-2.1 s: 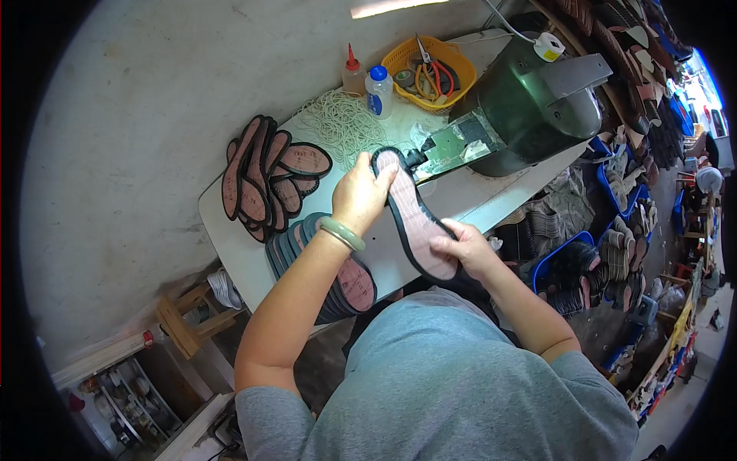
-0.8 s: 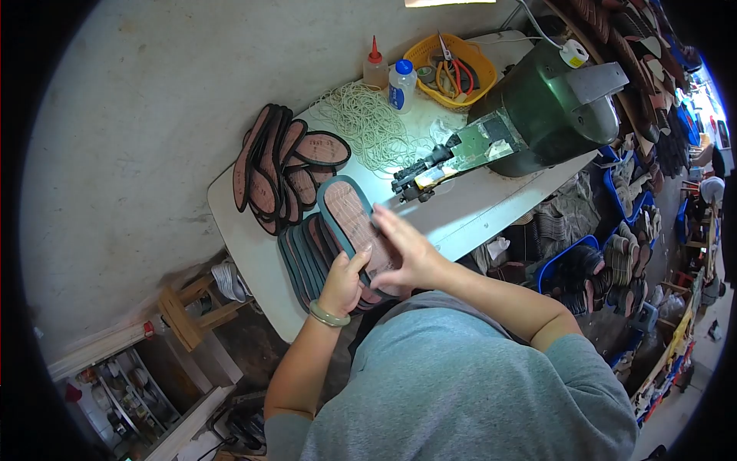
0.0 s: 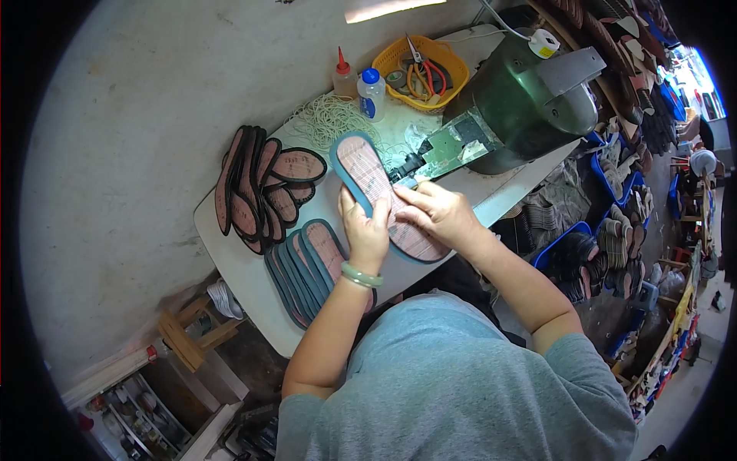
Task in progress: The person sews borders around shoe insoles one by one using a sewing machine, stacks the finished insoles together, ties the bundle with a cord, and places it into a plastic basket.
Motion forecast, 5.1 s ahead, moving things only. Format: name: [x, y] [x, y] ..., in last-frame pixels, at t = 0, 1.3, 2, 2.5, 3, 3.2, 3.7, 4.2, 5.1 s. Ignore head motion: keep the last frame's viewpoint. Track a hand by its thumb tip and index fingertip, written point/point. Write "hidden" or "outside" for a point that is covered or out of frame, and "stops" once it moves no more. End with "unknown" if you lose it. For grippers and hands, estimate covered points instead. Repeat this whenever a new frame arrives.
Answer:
pink insole with dark border: [383, 198] [353, 210] [408, 225] [398, 197] [370, 176] [358, 175] [374, 238] [408, 211] [305, 205]
left hand: [383, 195]/[377, 184] [382, 189]/[379, 174] [397, 188]/[359, 184] [361, 160]/[335, 170] [396, 182]/[390, 152] [387, 175]/[386, 162] [389, 189]/[380, 171] [385, 164]/[364, 157] [313, 250]/[297, 241]
right hand: [401, 216]/[399, 187] [403, 185]/[402, 208] [420, 235]/[421, 238] [449, 224]/[433, 239] [410, 202]/[399, 223] [403, 190]/[393, 211] [409, 225]/[396, 233] [441, 225]/[430, 226] [313, 191]/[299, 196]

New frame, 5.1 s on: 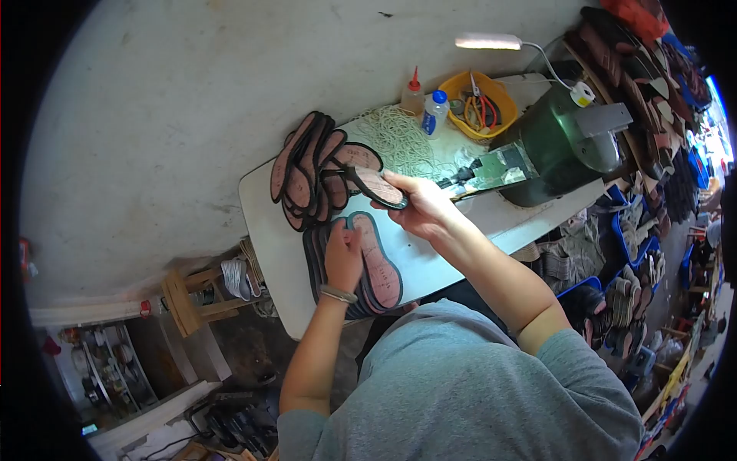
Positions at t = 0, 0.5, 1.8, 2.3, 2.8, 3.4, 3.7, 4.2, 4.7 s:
pink insole with dark border: [371, 186] [320, 143] [333, 137] stops
pink insole with dark border: [375, 259] [375, 259] [407, 229] [440, 192] [428, 184] [406, 199] [422, 227] [454, 220] [447, 198]
left hand: [361, 232]/[346, 222] [371, 264]/[353, 244] [418, 240]/[424, 239] [443, 183]/[436, 179] [418, 159]/[404, 160] [438, 186]/[434, 171] [443, 194]/[431, 178] [443, 180]/[416, 178] [403, 161]/[391, 168]
right hand: [388, 170]/[373, 173] [331, 130]/[320, 133] [419, 258]/[415, 237] [458, 207]/[459, 188] [458, 221]/[448, 233] [454, 191]/[452, 211] [459, 202]/[459, 219] [469, 236]/[466, 227] [489, 229]/[477, 245]

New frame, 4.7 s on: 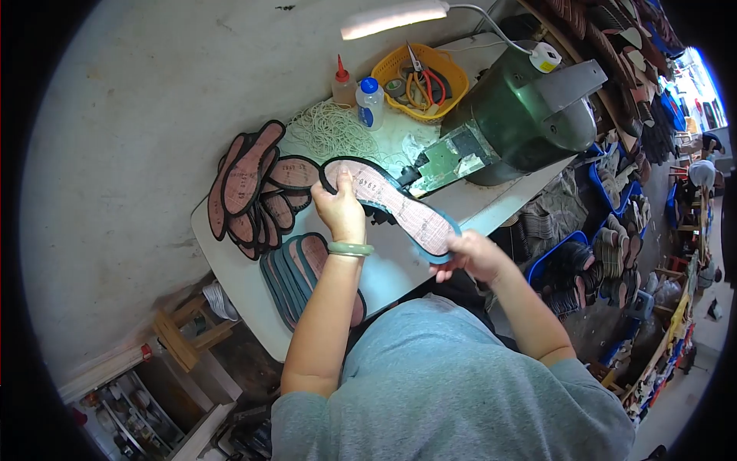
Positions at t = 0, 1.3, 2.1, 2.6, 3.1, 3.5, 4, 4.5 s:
pink insole with dark border: [394, 205] [389, 252] [362, 203] [229, 177] stops
pink insole with dark border: [325, 273] [325, 273] [325, 273] [325, 273] [346, 273] [361, 254] [382, 195] [369, 198]
left hand: [339, 171]/[328, 179] [389, 207]/[373, 189] [383, 194]/[327, 165] [256, 178]/[231, 154] [352, 283]/[361, 275] [362, 245]/[372, 241] [373, 177]/[376, 179] [381, 177]/[355, 147]
right hand: [444, 239]/[434, 258] [400, 281]/[390, 269] [383, 238]/[378, 227] [338, 317]/[330, 274] [368, 300]/[355, 283] [378, 277]/[375, 243] [429, 214]/[423, 206] [405, 224]/[400, 239]

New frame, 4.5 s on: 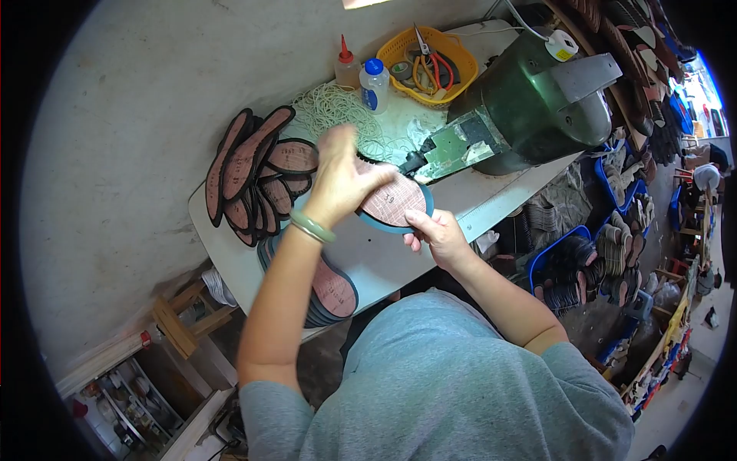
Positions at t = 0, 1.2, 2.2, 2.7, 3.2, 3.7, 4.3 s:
pink insole with dark border: [371, 184] [407, 226] [380, 179] [344, 187] [395, 244] [406, 205] [224, 152]
left hand: [385, 163]/[358, 130] [394, 187]/[358, 181] [374, 144]/[329, 123] [382, 178]/[381, 166] [393, 193]/[373, 177] [383, 154]/[357, 153] [238, 157]/[220, 128]
right hand: [409, 212]/[403, 228] [419, 246]/[411, 240] [425, 210]/[416, 226] [403, 186]/[398, 207] [407, 278]/[397, 262] [436, 230]/[426, 223] [326, 303]/[317, 261]

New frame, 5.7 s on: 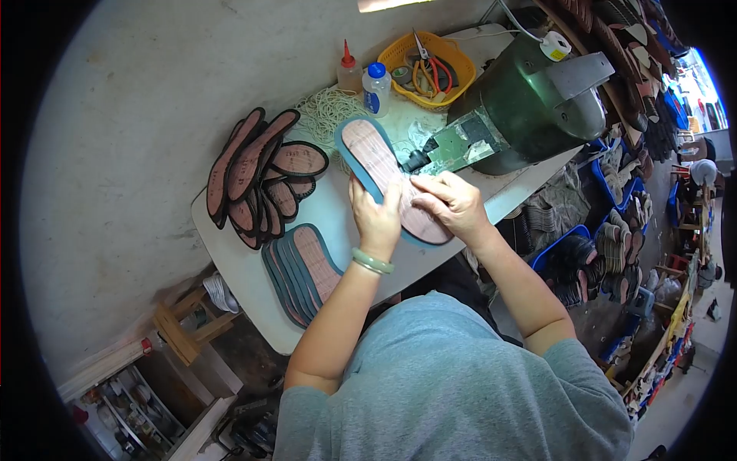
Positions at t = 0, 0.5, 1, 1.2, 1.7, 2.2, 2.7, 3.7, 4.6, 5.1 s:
pink insole with dark border: [389, 184] [377, 181] [351, 194] [360, 217] [409, 223] [404, 200] [384, 180] [410, 238] [300, 168] [230, 153]
left hand: [392, 183]/[383, 170] [359, 158]/[327, 155] [383, 179]/[380, 164] [384, 190]/[375, 174] [398, 191]/[370, 180] [365, 163]/[343, 171] [395, 152]/[369, 120] [401, 188]/[379, 176] [317, 174]/[291, 129] [271, 266]/[243, 260]
right hand: [419, 200]/[418, 179] [417, 214]/[410, 230] [407, 186]/[407, 206] [408, 185]/[411, 206] [422, 250]/[416, 248] [440, 210]/[439, 197] [425, 210]/[410, 227] [426, 278]/[418, 256] [343, 268]/[342, 252] [334, 289]/[337, 260]

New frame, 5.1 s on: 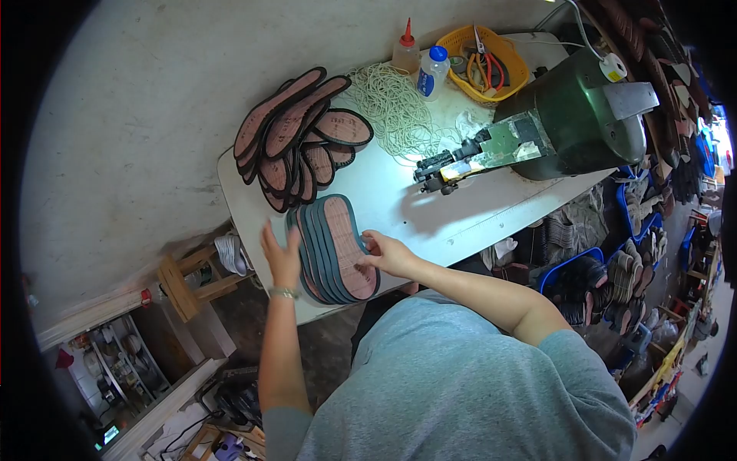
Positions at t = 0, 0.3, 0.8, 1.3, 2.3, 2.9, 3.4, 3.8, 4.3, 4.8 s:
pink insole with dark border: [349, 247] [385, 234] [409, 230] [434, 207] [437, 151] [439, 205] [473, 203] [465, 181] [446, 159] [415, 165]
stack of teal-edged pink insoles: [325, 254] [369, 242] [408, 236] stops
left hand: [295, 232]/[266, 221] [377, 243]/[338, 227] [407, 250]/[420, 242] [421, 213]/[433, 209] [445, 169]/[445, 140] [440, 174]/[426, 156] [446, 163]/[411, 163] [413, 142]/[393, 149] [451, 150]/[430, 102] [441, 162]/[437, 147]
right hand: [358, 264]/[364, 236] [388, 266]/[395, 227] [419, 254]/[411, 224] [434, 242]/[436, 205] [454, 187]/[447, 206] [462, 175]/[461, 198] [473, 223]/[471, 214] [495, 198]/[486, 208] [472, 192]/[459, 206] [459, 168]/[452, 192]

